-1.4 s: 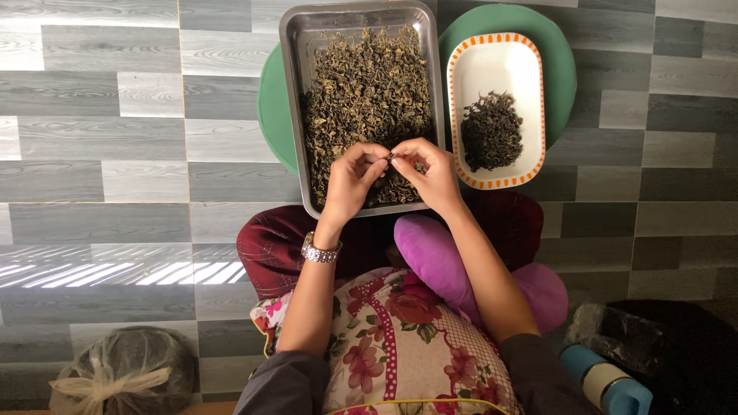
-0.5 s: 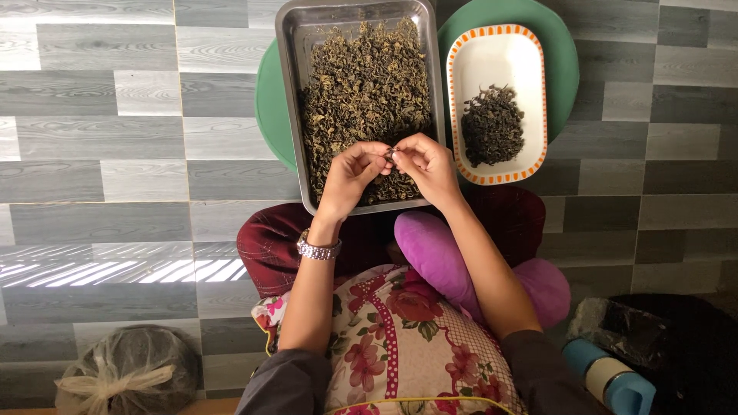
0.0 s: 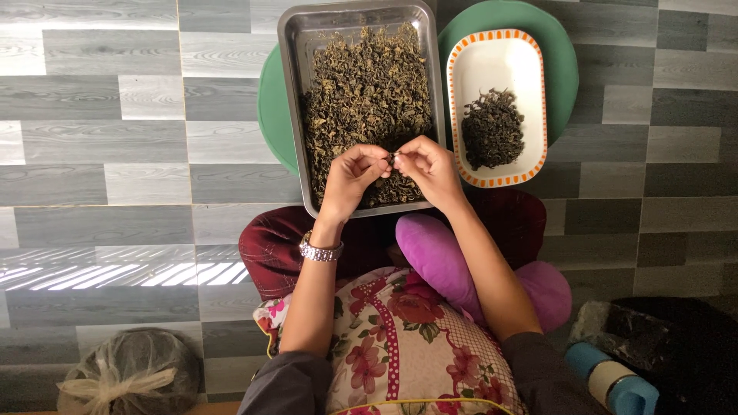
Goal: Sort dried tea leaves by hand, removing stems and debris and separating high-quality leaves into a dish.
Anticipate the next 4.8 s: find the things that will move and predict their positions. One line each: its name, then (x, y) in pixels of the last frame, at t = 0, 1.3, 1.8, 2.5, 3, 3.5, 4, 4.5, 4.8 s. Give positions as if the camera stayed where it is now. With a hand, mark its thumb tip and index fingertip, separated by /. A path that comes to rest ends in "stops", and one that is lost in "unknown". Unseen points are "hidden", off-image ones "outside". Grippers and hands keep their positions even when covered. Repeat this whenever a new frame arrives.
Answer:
right hand: (399, 159)/(400, 156) (390, 171)/(393, 160) (394, 169)/(398, 163) (510, 140)/(515, 124) (516, 130)/(519, 128) (514, 130)/(520, 126) (495, 128)/(496, 125) (534, 121)/(527, 128) (521, 125)/(524, 128)

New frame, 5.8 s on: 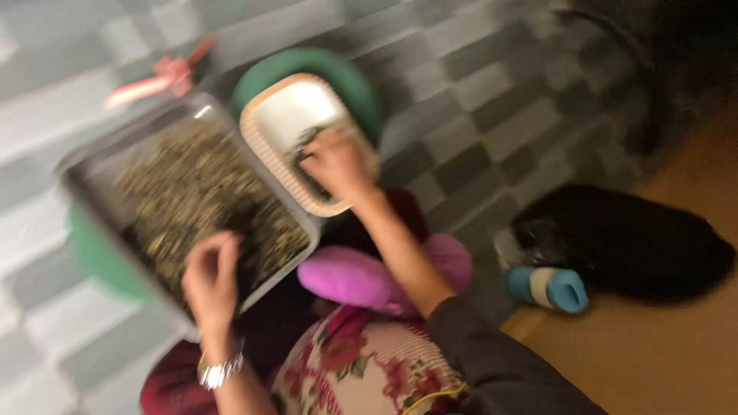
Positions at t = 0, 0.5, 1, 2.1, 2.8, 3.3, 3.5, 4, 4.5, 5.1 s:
left hand: (230, 245)/(228, 239) (230, 251)/(229, 245) (226, 251)/(220, 248) (226, 251)/(223, 246) (252, 238)/(248, 230) (252, 238)/(248, 231) (249, 242)/(245, 234) (251, 243)/(244, 239) (263, 251)/(237, 236) (261, 253)/(247, 241)
right hand: (303, 163)/(310, 154) (294, 164)/(301, 157) (303, 165)/(312, 158) (299, 162)/(298, 158) (254, 236)/(252, 230) (257, 235)/(252, 225) (258, 235)/(253, 228) (256, 239)/(257, 232) (280, 201)/(280, 197) (278, 241)/(268, 218)

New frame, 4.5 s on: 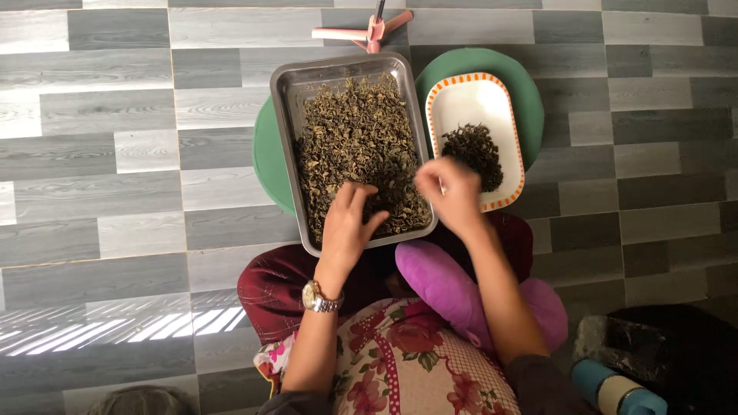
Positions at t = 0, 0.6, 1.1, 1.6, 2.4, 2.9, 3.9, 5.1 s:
left hand: (385, 214)/(372, 190) (373, 214)/(368, 199) (373, 207)/(371, 199) (365, 192)/(360, 187) (364, 196)/(359, 196) (380, 228)/(371, 220) (351, 150)/(334, 138) (335, 159)/(332, 150)
right hand: (417, 178)/(419, 174) (395, 211)/(399, 188) (383, 216)/(383, 194) (393, 194)/(394, 178) (393, 206)/(396, 196) (405, 257)/(402, 237) (376, 148)/(379, 135) (355, 161)/(354, 143)

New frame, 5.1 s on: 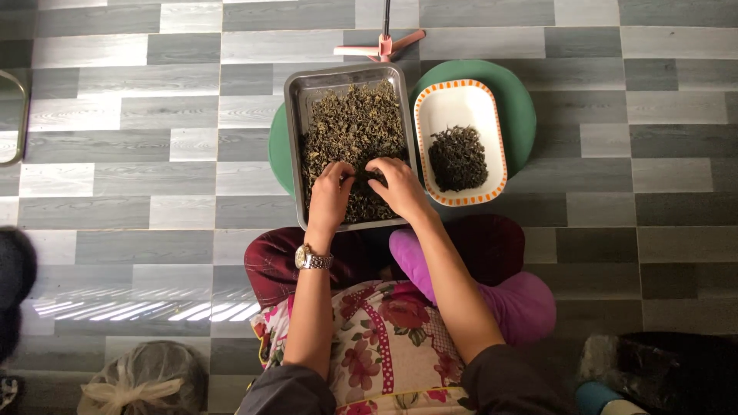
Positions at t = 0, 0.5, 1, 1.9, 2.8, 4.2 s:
left hand: (351, 179)/(349, 171) (350, 173)/(339, 156) (358, 179)/(348, 142) (351, 163)/(347, 145) (350, 157)/(341, 156) (368, 189)/(362, 178)
right hand: (369, 183)/(369, 167) (365, 193)/(368, 150) (365, 188)/(363, 148) (374, 170)/(375, 152) (370, 169)/(377, 164) (370, 185)/(371, 183)

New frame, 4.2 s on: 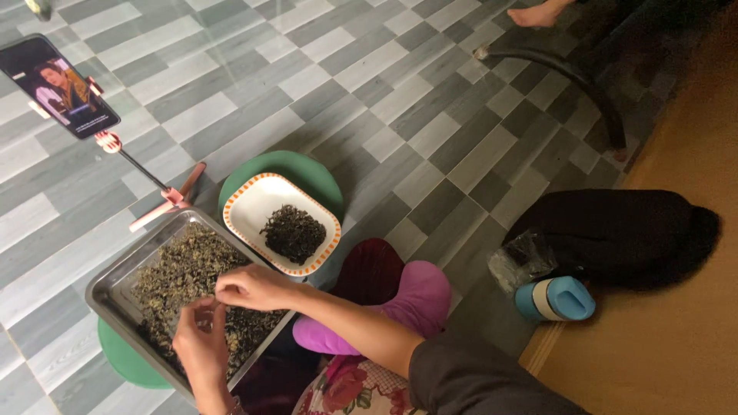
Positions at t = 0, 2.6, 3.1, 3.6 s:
left hand: (221, 306)/(209, 301) (183, 315)/(176, 314) (184, 316)/(176, 313) (190, 317)/(179, 315)

